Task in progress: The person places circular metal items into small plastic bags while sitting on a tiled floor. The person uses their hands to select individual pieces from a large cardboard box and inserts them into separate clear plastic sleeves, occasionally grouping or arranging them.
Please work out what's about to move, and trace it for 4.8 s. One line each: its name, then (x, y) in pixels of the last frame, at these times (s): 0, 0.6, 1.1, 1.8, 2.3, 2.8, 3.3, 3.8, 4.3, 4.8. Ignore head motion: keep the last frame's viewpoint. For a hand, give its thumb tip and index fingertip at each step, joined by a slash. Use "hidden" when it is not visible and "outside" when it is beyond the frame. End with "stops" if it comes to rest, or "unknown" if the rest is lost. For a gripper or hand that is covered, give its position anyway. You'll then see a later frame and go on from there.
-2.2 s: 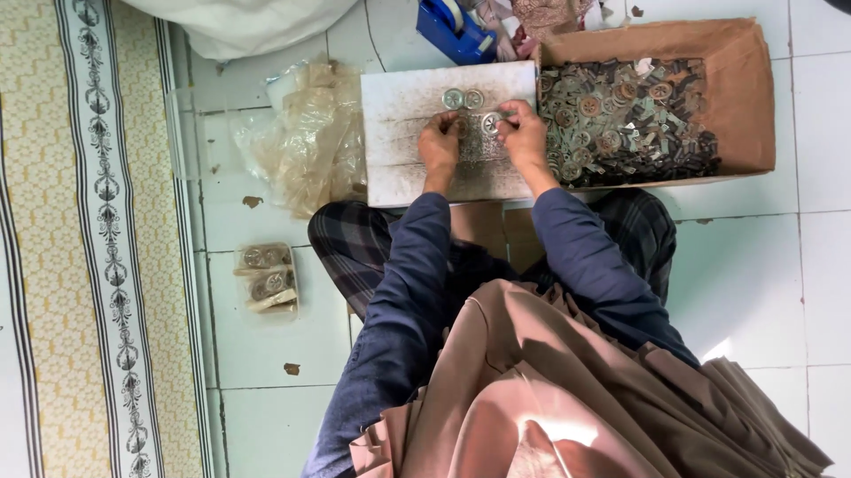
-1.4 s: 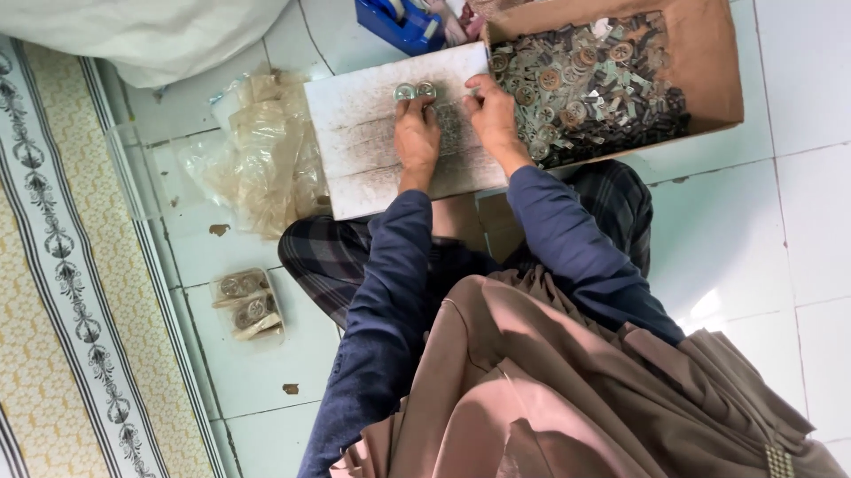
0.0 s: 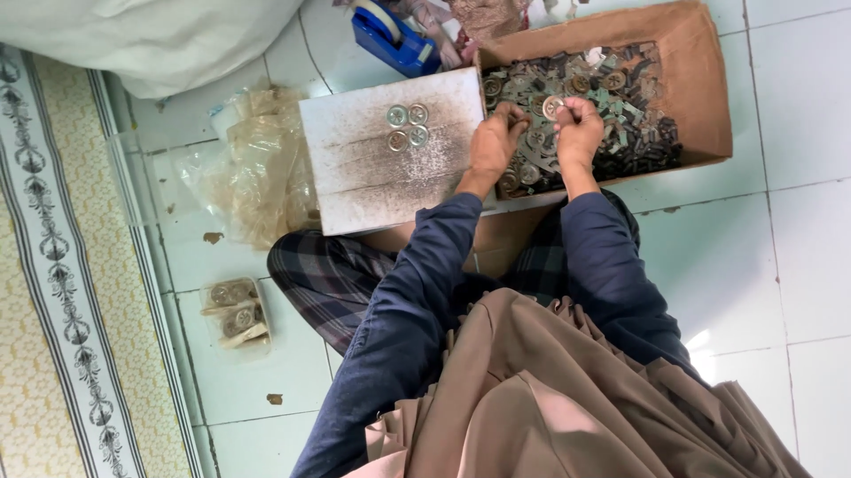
round metal disc: (553, 108) (426, 94) (420, 88) stops
round metal disc: hidden hidden hidden hidden hidden (512, 122) (399, 153) (408, 151) stops
round metal disc: hidden hidden hidden hidden hidden (527, 110) (422, 149) (428, 144) stops
left hand: (526, 124)/(520, 117) (397, 97)/(390, 96) (406, 89)/(396, 80) (523, 131)/(520, 122) (523, 118)/(523, 113) (519, 120)/(515, 105) (404, 153)/(396, 142) (477, 128)/(480, 117) (522, 166)/(521, 162) (519, 156)/(522, 159)
right hand: (563, 108)/(564, 104) (432, 92)/(433, 86) (442, 89)/(444, 79) (555, 105)/(558, 94) (539, 116)/(545, 105) (528, 113)/(529, 106) (423, 149)/(423, 138) (501, 122)/(503, 112) (551, 159)/(543, 150) (551, 152)/(547, 138)

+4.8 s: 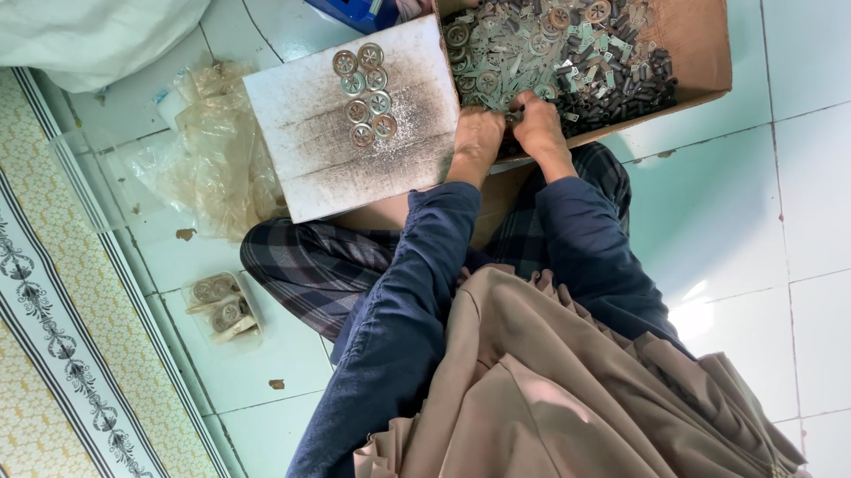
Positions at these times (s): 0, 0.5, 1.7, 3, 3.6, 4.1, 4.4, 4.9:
round metal disc: hidden (502, 133) (350, 165) (352, 174) stops
round metal disc: hidden (536, 103) (375, 151) (372, 162) stops
small clear plastic bag: hidden hidden hidden hidden (271, 184) (337, 219) (361, 222) (344, 238)
left hand: (488, 127)/(493, 129) (502, 133)/(507, 126) (362, 155)/(354, 148) (248, 183)/(243, 186) (205, 201)/(204, 195) (264, 205)/(284, 185) (337, 227)/(347, 222) (346, 251)/(337, 220)
right hand: (521, 121)/(516, 105) (531, 95)/(529, 91) (386, 139)/(382, 127) (309, 193)/(301, 186) (324, 170)/(321, 189) (389, 235)/(391, 230) (417, 210)/(412, 197) (349, 245)/(347, 241)

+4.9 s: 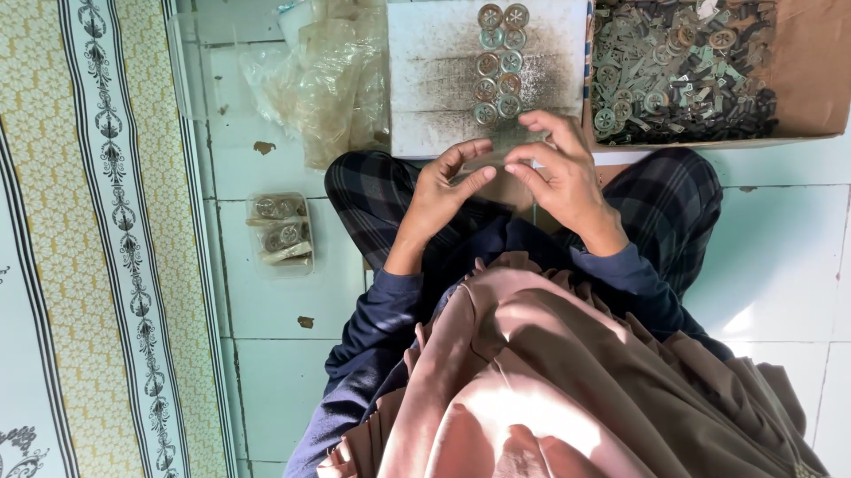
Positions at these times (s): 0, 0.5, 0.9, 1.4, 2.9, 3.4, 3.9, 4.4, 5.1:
round metal disc: (491, 17) (491, 17) (491, 17) (484, 15) outside (470, 40) (464, 29) (462, 30) (446, 30)
small clear plastic bag: (499, 157) (482, 171) (465, 105) (448, 70) (451, 51) (449, 59) (462, 52) (457, 46) (443, 48)
left hand: (494, 171)/(487, 142) (466, 160)/(471, 151) (438, 109)/(459, 108) (421, 92)/(437, 59) (423, 69)/(447, 36) (428, 70)/(452, 35) (430, 64)/(454, 22) (425, 58)/(453, 37) (421, 42)/(442, 15)
right hand: (506, 163)/(509, 157) (498, 184)/(498, 183) (499, 33)/(503, 25) (491, 18)/(488, 13) outside (491, 30)/(457, 27) (478, 30)/(479, 12) (474, 33)/(486, 10) outside

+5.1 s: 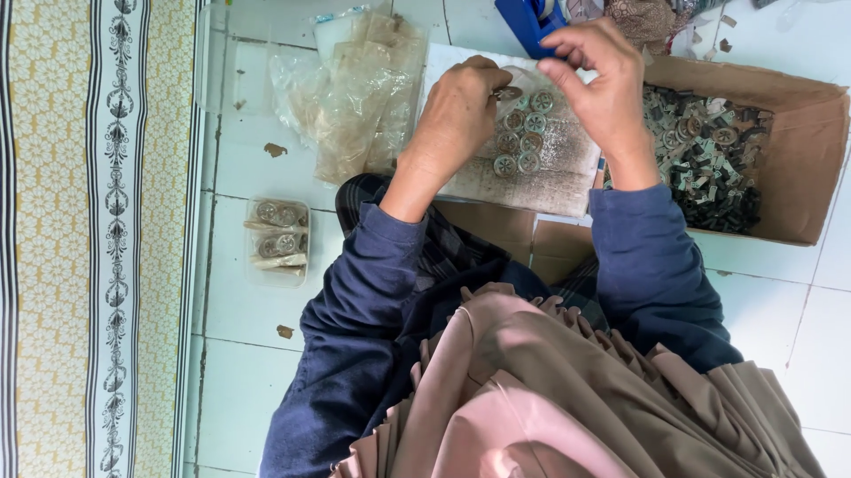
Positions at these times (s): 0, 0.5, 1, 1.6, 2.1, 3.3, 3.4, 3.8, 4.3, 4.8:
round metal disc: (520, 101) (520, 99) (555, 79) hidden hidden hidden hidden hidden hidden hidden
round metal disc: (513, 119) (513, 119) (513, 119) hidden hidden hidden hidden (559, 108) hidden hidden
small clear plastic bag: (500, 109) (486, 118) (487, 122) (529, 118) (539, 135) (499, 134) (507, 133) (500, 130) (519, 127) (510, 128)
left hand: (480, 99)/(505, 78) (447, 118)/(475, 94) (454, 124)/(481, 96) (488, 130)/(524, 83) (494, 145)/(535, 98) (461, 132)/(493, 100) (473, 138)/(501, 102) (464, 131)/(493, 100) (483, 133)/(522, 89) (470, 136)/(506, 99)
right hand: (539, 60)/(548, 43) (521, 107)/(526, 85) (568, 86)/(576, 81) (559, 97)/(560, 77) (563, 114)/(567, 103) (525, 130)/(522, 105) (525, 130)/(528, 104) (571, 110)/(575, 105) (579, 88)/(581, 80) (531, 156)/(529, 134)

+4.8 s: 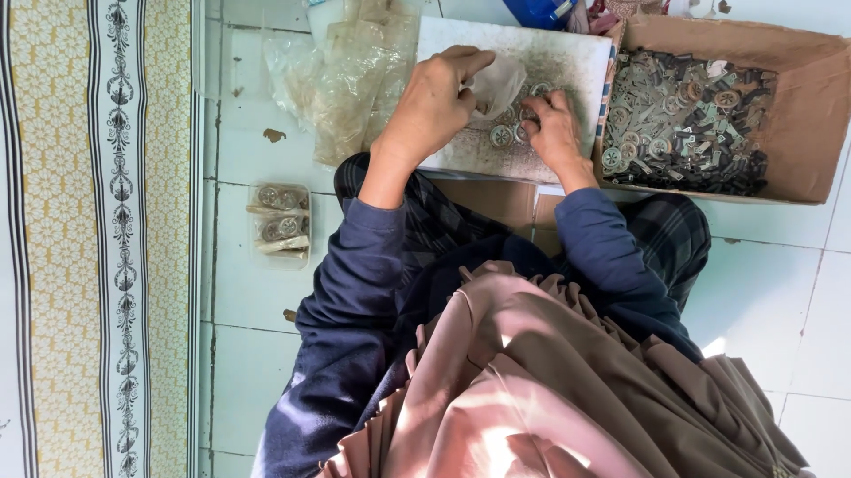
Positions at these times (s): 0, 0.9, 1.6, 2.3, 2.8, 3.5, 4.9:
round metal disc: (523, 133) (523, 133) (523, 133) (523, 133) (527, 135) (507, 74) (491, 69)
small clear plastic bag: (497, 84) (499, 82) (507, 84) (494, 83) (491, 81) (490, 88) (482, 93)
left hand: (458, 94)/(491, 54) (464, 82)/(497, 39) (467, 90)/(506, 41) (462, 84)/(492, 42) (463, 90)/(484, 45) (457, 84)/(484, 46) (447, 82)/(478, 40)
right hand: (525, 124)/(522, 102) (557, 36)/(563, 29) (544, 100)/(547, 83) (552, 57)/(550, 49) (522, 144)/(524, 122) (522, 64)/(522, 53) (513, 57)/(515, 53)

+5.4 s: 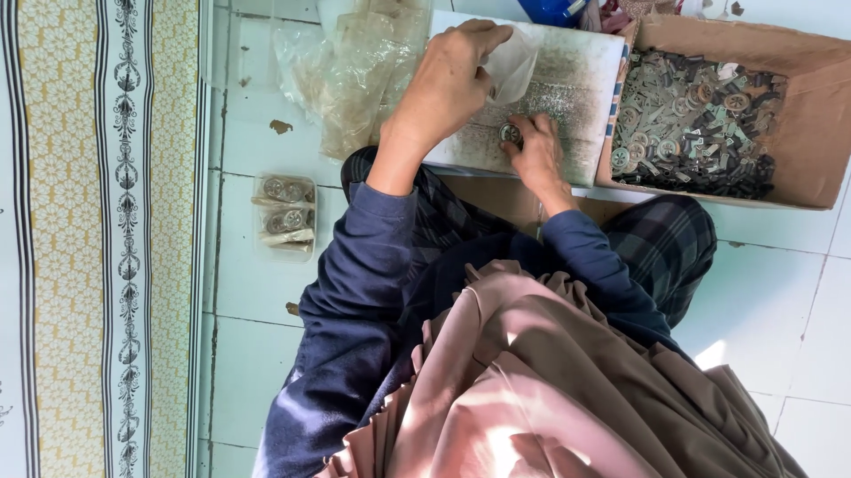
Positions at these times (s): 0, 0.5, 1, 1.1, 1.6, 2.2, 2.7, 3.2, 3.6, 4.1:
round metal disc: (509, 133) (538, 103) hidden hidden hidden hidden hidden hidden hidden hidden
small clear plastic bag: (512, 65) (512, 79) (501, 77) (502, 75) (506, 105) (522, 69) (516, 141) (513, 152) (513, 151) (514, 139)
left hand: (476, 73)/(508, 29) (478, 81)/(514, 37) (468, 73)/(503, 34) (470, 69)/(509, 32) (483, 87)/(518, 54) (435, 144)/(456, 118) (490, 167)/(513, 153) (491, 169)/(524, 144) (499, 170)/(512, 147) (486, 156)/(512, 132)
right hand: (504, 144)/(512, 117) (541, 110)/(542, 98) (554, 68)/(539, 44) (549, 94)/(537, 44) (487, 116)/(499, 114) (525, 75)/(535, 71) (514, 192)/(519, 186) (522, 199)/(516, 152) (518, 184)/(518, 147) (515, 168)/(519, 136)

